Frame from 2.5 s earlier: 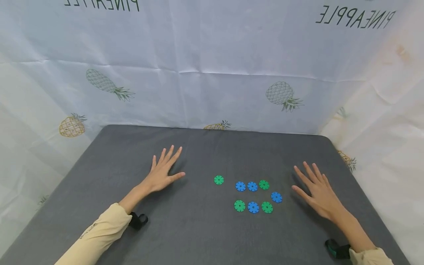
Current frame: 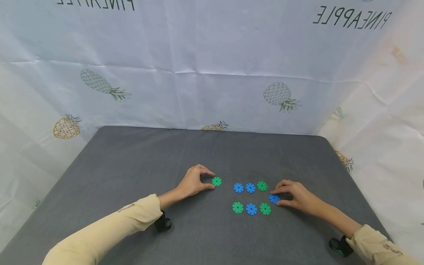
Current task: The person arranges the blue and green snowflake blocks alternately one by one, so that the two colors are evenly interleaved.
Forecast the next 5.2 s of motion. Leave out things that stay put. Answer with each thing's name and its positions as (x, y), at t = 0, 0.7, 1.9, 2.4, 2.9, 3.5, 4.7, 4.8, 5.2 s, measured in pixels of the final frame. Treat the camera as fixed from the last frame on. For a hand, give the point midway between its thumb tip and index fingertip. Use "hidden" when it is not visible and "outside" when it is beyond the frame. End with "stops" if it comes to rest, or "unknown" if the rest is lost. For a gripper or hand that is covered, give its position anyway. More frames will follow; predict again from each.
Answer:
green snowflake block: (217, 182) (216, 182) (209, 171) (204, 162) (199, 154) stops
left hand: (214, 183) (216, 184) (209, 173) (203, 164) (198, 155) stops

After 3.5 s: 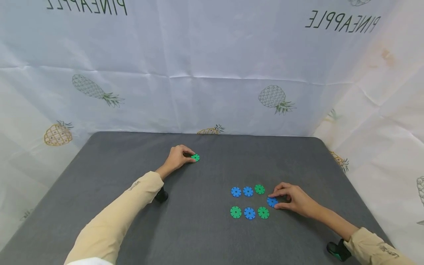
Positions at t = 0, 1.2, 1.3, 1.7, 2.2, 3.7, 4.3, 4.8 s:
blue snowflake block: (272, 202) (272, 202) (272, 202) (272, 202) (271, 201) (266, 184) (253, 170) (242, 163)
right hand: (273, 205) (273, 205) (272, 205) (272, 205) (271, 204) (267, 188) (254, 173) (242, 166)

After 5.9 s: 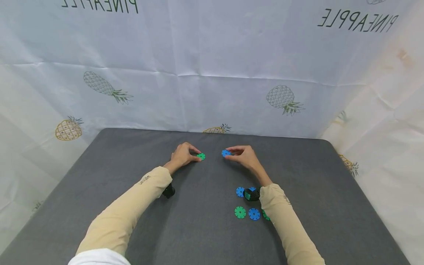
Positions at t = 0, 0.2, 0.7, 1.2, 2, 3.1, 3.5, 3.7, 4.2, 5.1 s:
blue snowflake block: (226, 153) (222, 153) (216, 153) (212, 155) stops
left hand: (199, 158) (199, 157) (200, 158) (200, 158) (200, 157) (200, 157) (201, 157) (201, 157) (202, 156) (209, 157)
right hand: (226, 155) (222, 155) (215, 154) (210, 156) (213, 158) (209, 157) (210, 158) (209, 157) (216, 152) (243, 170)

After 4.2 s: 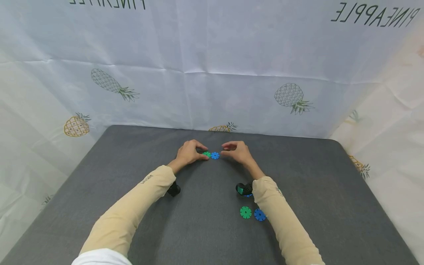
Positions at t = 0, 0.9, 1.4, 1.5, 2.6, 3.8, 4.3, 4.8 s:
green snowflake block: (246, 212) (246, 212) (246, 212) (246, 212) (244, 219) (240, 237) stops
left hand: (208, 155) (214, 156) stops
right hand: (222, 150) (249, 169) (250, 194) (249, 201) (240, 217) (245, 238) stops

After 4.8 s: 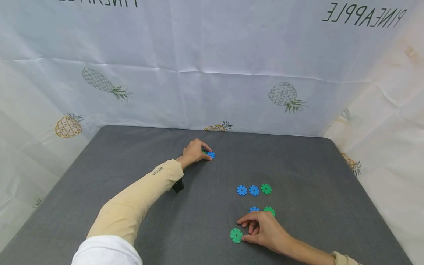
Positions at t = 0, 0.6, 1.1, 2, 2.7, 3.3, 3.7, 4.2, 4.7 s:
green snowflake block: (236, 236) (236, 236) (235, 236) (237, 236) (240, 215) (243, 186) (241, 174) (230, 159) (223, 153)
right hand: (239, 236) (236, 238) (236, 242) (235, 242) (240, 220) (244, 190) (242, 177) (231, 162) (224, 155)

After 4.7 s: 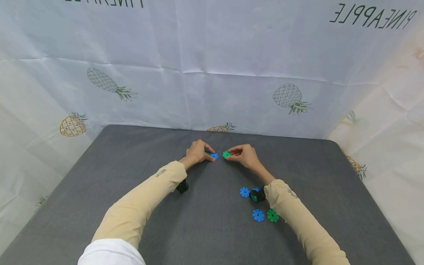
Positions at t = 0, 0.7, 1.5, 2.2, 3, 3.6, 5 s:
left hand: (214, 157) (214, 157) (214, 157) (216, 156) (222, 156) stops
right hand: (227, 156) (223, 157) (222, 157) (222, 157) (241, 157) (271, 176) (256, 216)

